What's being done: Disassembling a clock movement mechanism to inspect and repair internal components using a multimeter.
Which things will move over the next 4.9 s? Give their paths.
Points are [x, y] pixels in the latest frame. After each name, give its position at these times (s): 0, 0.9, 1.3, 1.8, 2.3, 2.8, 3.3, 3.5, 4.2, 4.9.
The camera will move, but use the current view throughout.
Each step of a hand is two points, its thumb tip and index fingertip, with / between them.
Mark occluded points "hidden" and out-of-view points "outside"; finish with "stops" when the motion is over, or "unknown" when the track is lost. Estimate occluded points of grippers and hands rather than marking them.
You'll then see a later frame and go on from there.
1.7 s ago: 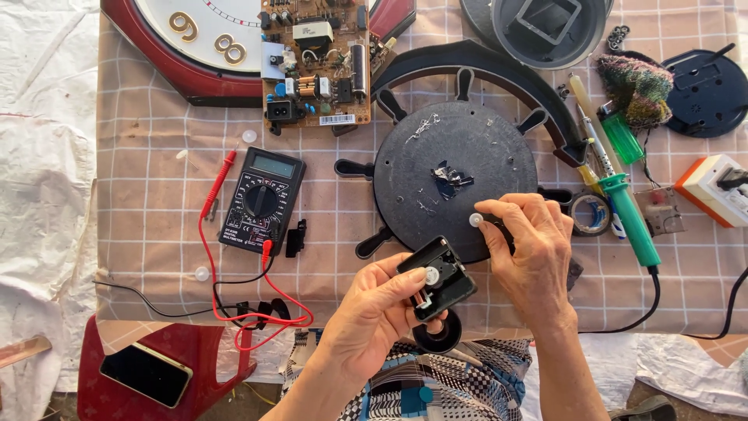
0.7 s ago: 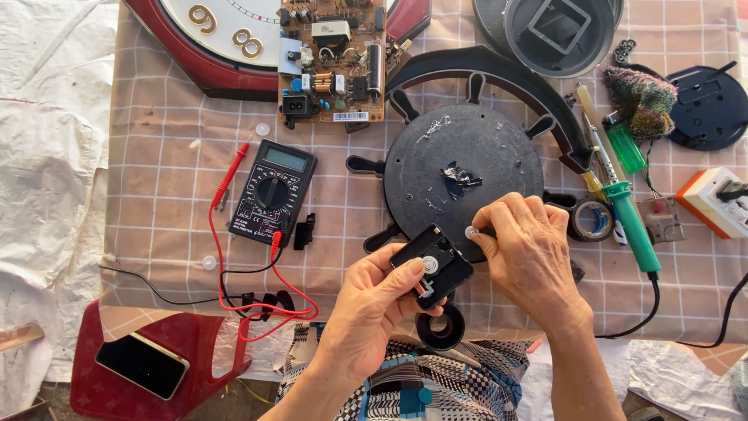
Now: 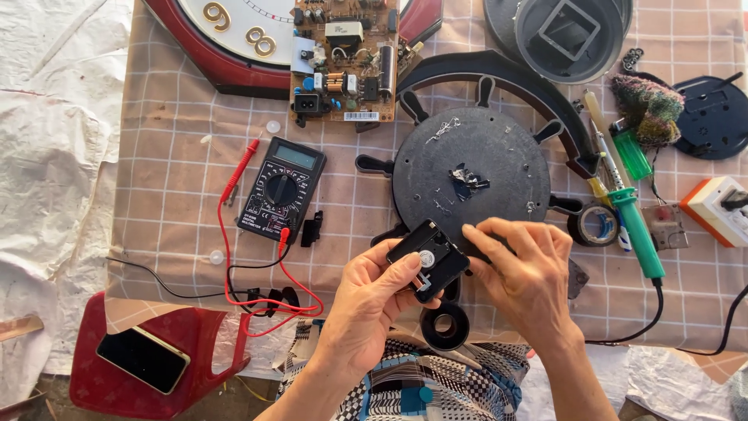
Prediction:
small white plastic gear: hidden [479, 271] [472, 270] [464, 269] [452, 260] [452, 261] [453, 264] [452, 265] [458, 267] [462, 270]
left hand: [419, 256]/[427, 251] [433, 262]/[429, 247] [442, 271]/[438, 253] [435, 265]/[438, 258] [424, 259]/[427, 243] [425, 259]/[425, 244] [421, 259]/[427, 252] [421, 262]/[426, 250] [433, 265]/[433, 251] [432, 267]/[432, 251]
right hand: [467, 255]/[469, 228] [486, 272]/[494, 272] [465, 267]/[468, 260] [557, 260]/[560, 261] [482, 279]/[485, 270] [472, 280]/[475, 274] [473, 282]/[479, 279] [483, 284]/[488, 282] [473, 282]/[480, 275] [449, 279]/[454, 272]

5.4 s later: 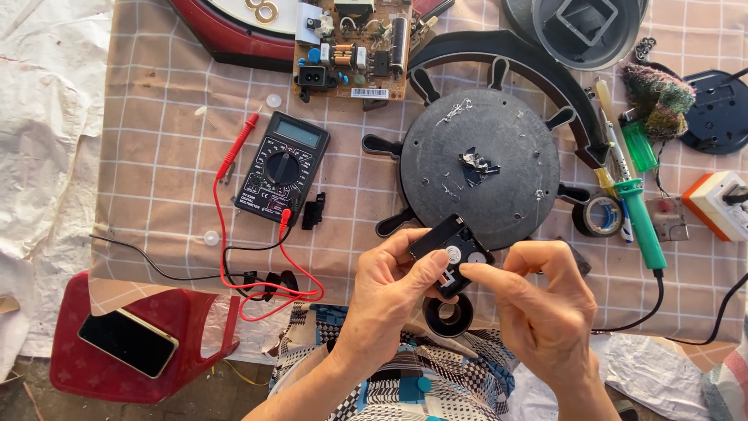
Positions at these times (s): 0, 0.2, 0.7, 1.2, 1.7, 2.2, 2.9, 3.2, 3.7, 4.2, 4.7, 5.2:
black clock movement housing: [451, 254] [454, 255] [455, 257] [456, 255] [455, 258] [437, 253] [392, 233] [451, 250] [483, 262] [488, 266] [489, 265] [482, 280]
small white plastic gear: [477, 260] [479, 260] [480, 260] [474, 259] [468, 257] [463, 256] [419, 233] [478, 259] hidden hidden hidden hidden
translucent gray movement cover: [577, 257] [577, 257] [577, 257] [577, 257] [577, 257] [577, 257] [577, 257] [599, 273] [543, 286] [499, 283] [497, 280] [494, 297]
left hand: [447, 255]/[450, 244] [449, 256]/[451, 243] [452, 257]/[452, 241] [461, 264]/[460, 249] [459, 263]/[459, 247] [437, 256]/[438, 236] [386, 235]/[387, 221] [440, 243]/[444, 221] [458, 237]/[488, 239] [454, 237]/[486, 242] [462, 240]/[489, 242] [479, 294]/[487, 252]
right hand: [503, 267]/[470, 265] [513, 264]/[475, 267] [492, 281]/[492, 272] [488, 261]/[484, 272] [475, 265]/[485, 268] [569, 273]/[569, 266] [558, 284]/[596, 247] [571, 296]/[618, 259] [545, 310]/[550, 251] [509, 302]/[506, 252] [504, 302]/[501, 248] [571, 297]/[526, 252]

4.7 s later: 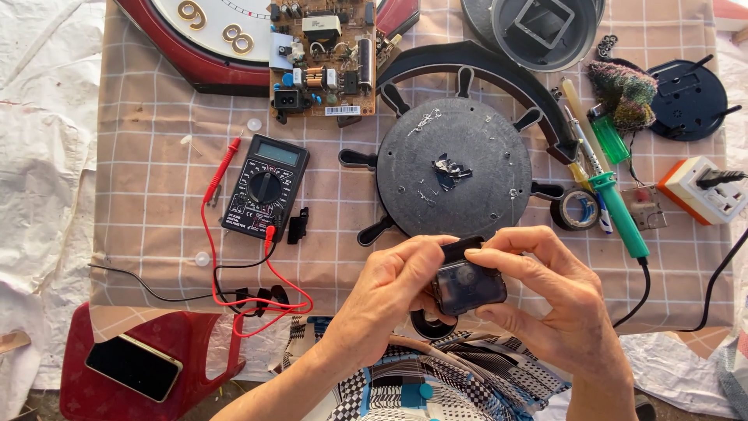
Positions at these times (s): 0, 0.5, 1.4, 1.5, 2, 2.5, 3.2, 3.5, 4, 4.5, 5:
black clock movement housing: [465, 271] [459, 286] [483, 304] [483, 306] [514, 301] [522, 291] [517, 292] [491, 291] [493, 300] [500, 312] [495, 306]
translucent gray movement cover: [470, 285] [466, 303] [484, 324] [484, 326] [529, 312] [531, 302] [520, 306] [493, 301] [493, 308] [499, 318] [488, 311]
left hand: [436, 248]/[467, 248] [454, 300]/[465, 258] [480, 328]/[475, 290] [480, 323]/[475, 293] [509, 336]/[497, 258] [515, 331]/[495, 275] [515, 323]/[496, 277] [503, 307]/[485, 288] [507, 318]/[494, 298] [507, 333]/[502, 304] [502, 323]/[496, 302]
right hand: [481, 306]/[476, 254] [544, 297]/[503, 256] [504, 319]/[492, 313] [505, 319]/[502, 325] [549, 295]/[518, 279] [556, 294]/[528, 273] [550, 305]/[531, 284] [531, 304]/[545, 284] [502, 303]/[505, 292] [513, 324]/[505, 282] [535, 326]/[557, 304]

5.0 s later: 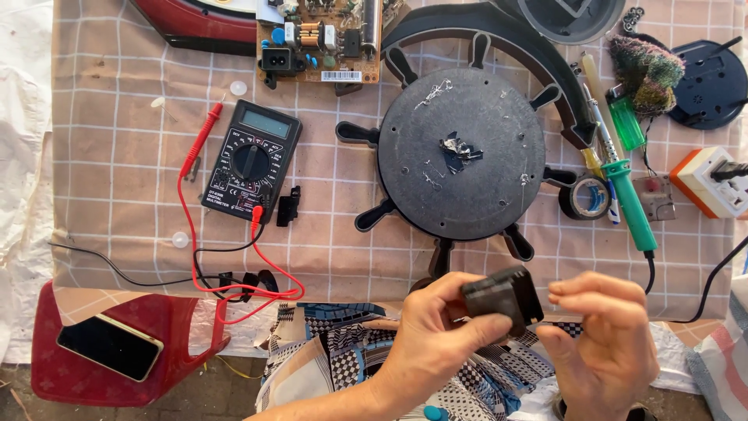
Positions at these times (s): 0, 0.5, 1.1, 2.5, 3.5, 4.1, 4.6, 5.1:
black clock movement housing: [503, 302] [511, 297] [505, 306] [507, 314] [510, 318] [500, 298] [487, 291] [490, 298]
translucent gray movement cover: [496, 308] [519, 307] [514, 316] [515, 323] [518, 326] [504, 313] [490, 305] [490, 316]
left hand: [510, 322]/[503, 297] [483, 290]/[503, 271] [488, 286]/[521, 267] [481, 272]/[512, 269] [485, 281]/[521, 275] [493, 302]/[511, 263] [480, 288]/[495, 257] [488, 303]/[494, 268]
right hand: [546, 326]/[569, 302] [492, 315]/[531, 278] [495, 333]/[522, 288] [521, 355]/[522, 318] [525, 356]/[525, 328] [494, 336]/[496, 316] [519, 327]/[490, 305] [514, 322]/[494, 311]

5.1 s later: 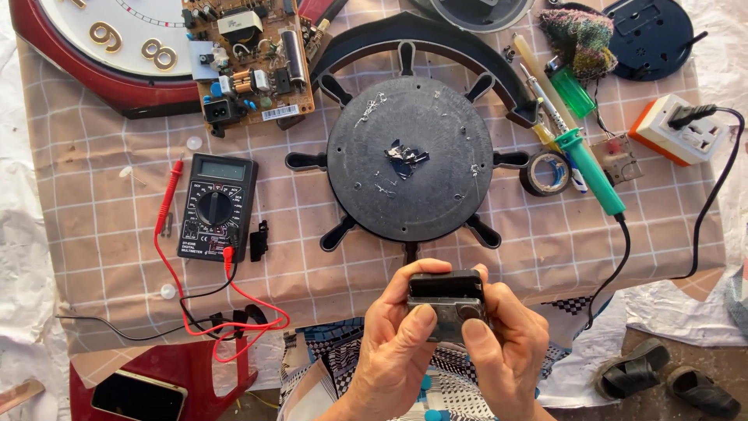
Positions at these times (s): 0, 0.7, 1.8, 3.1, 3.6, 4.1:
black clock movement housing: [446, 301] [405, 288] [401, 289] [404, 304] [401, 303] [395, 309]
translucent gray movement cover: [449, 318] [410, 299] [405, 302] [409, 321] [405, 319] [397, 326]
left hand: [431, 309]/[446, 270] [385, 288]/[397, 256] [383, 289]/[397, 253] [403, 306]/[410, 265] [392, 292]/[405, 264] [409, 308]/[403, 280]
right hand: [473, 319]/[463, 310] [401, 318]/[434, 293] [421, 326]/[441, 290] [426, 346]/[434, 296] [420, 349]/[430, 295] [418, 350]/[430, 300]

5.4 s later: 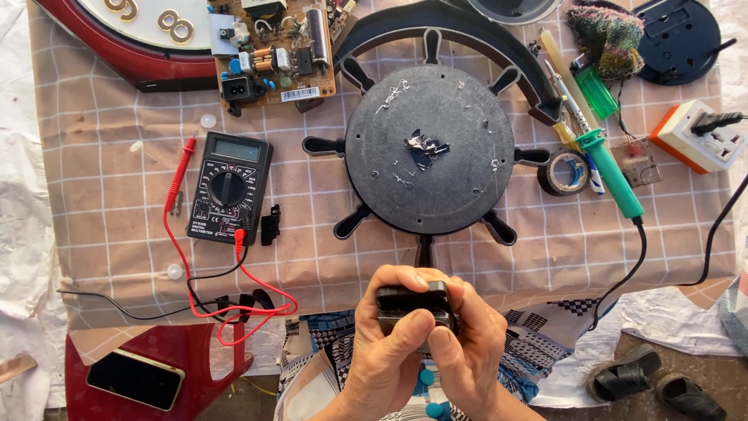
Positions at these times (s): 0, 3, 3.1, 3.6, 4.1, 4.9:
black clock movement housing: [414, 305] [511, 249] [494, 254] [450, 263] [440, 284] [447, 306]
translucent gray movement cover: [416, 324] [517, 257] [496, 264] [455, 274] [447, 296] [449, 317]
left hand: [416, 309]/[410, 285] [524, 341]/[504, 214] [486, 335]/[464, 212] [438, 271]/[446, 224] [439, 302]/[445, 273] [449, 325]/[449, 302]
right hand: [441, 328]/[427, 294] [534, 240]/[514, 263] [521, 245]/[505, 267] [458, 279]/[470, 273] [457, 302]/[455, 289] [474, 321]/[454, 308]

